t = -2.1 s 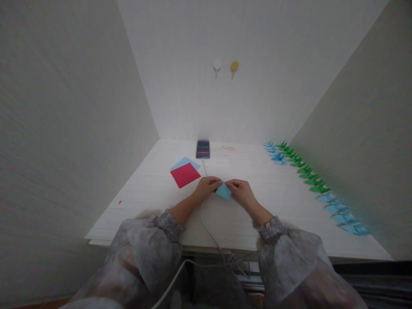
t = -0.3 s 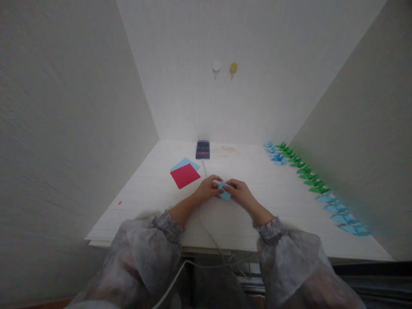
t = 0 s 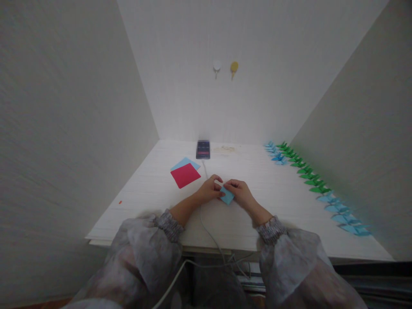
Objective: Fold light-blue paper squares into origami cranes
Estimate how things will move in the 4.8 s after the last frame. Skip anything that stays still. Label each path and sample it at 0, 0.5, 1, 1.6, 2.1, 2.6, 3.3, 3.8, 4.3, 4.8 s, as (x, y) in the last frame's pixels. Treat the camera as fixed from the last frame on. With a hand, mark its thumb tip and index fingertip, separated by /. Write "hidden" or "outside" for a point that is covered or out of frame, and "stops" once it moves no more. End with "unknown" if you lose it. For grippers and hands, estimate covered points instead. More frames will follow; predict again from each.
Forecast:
folded light-blue origami paper: (227, 195) (223, 187) (223, 181) stops
left hand: (227, 195)/(222, 183) (223, 187)/(214, 180) (221, 182)/(223, 178) (221, 185)/(224, 178) (221, 179)/(220, 181) (223, 180)/(221, 178) (222, 181)/(219, 180) stops
right hand: (225, 186)/(224, 189) (224, 188)/(226, 190) (225, 188)/(225, 176) (229, 186)/(227, 181) (229, 186)/(229, 183) (230, 182)/(229, 183) (229, 185)/(229, 184) (229, 183)/(231, 183) stops

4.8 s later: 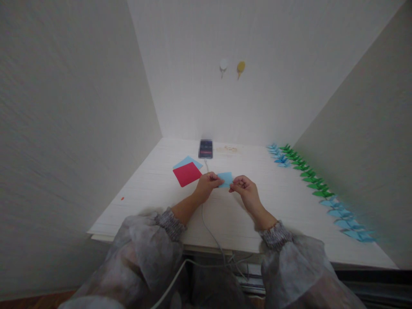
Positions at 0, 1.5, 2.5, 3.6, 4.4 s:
folded light-blue origami paper: (225, 179) (226, 179) (224, 181) (224, 184) (226, 190)
left hand: (224, 181)/(218, 181) (221, 180)/(214, 174) (222, 181)/(218, 172) (223, 185)/(224, 180) (223, 193)/(227, 185)
right hand: (232, 185)/(234, 183) (233, 184)/(236, 182) (232, 185)/(235, 183) (231, 193)/(228, 185) (232, 190)/(230, 191)

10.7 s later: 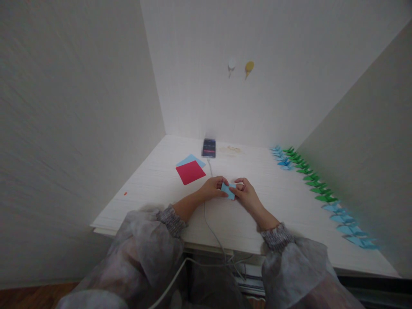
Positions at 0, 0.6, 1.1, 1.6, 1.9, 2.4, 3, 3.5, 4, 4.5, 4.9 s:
left hand: (228, 197)/(228, 185) (226, 197)/(226, 182) (229, 194)/(226, 182) (229, 194)/(225, 181) (228, 196)/(225, 182) (227, 199)/(224, 184) (229, 203)/(226, 187) (226, 187)/(222, 176) (227, 182)/(226, 180) (226, 180)/(227, 177) (227, 183)/(226, 181)
right hand: (231, 187)/(235, 183) (233, 187)/(237, 181) (231, 187)/(236, 182) (231, 187)/(235, 183) (232, 186)/(235, 183) (230, 191)/(231, 186) (228, 188)/(230, 193) (231, 187)/(230, 188) (233, 186)/(231, 186) stops

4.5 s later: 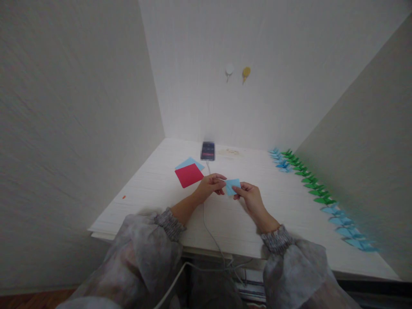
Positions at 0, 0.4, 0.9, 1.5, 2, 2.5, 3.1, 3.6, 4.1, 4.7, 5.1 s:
left hand: (225, 182)/(226, 179) (227, 185)/(226, 184) (226, 183)/(225, 185) (221, 176)/(223, 182) (226, 183)/(226, 183) (226, 184)/(225, 178) (227, 189)/(225, 177) (226, 188)/(223, 179) (225, 189)/(222, 184) (228, 189)/(230, 187) (229, 191)/(229, 186)

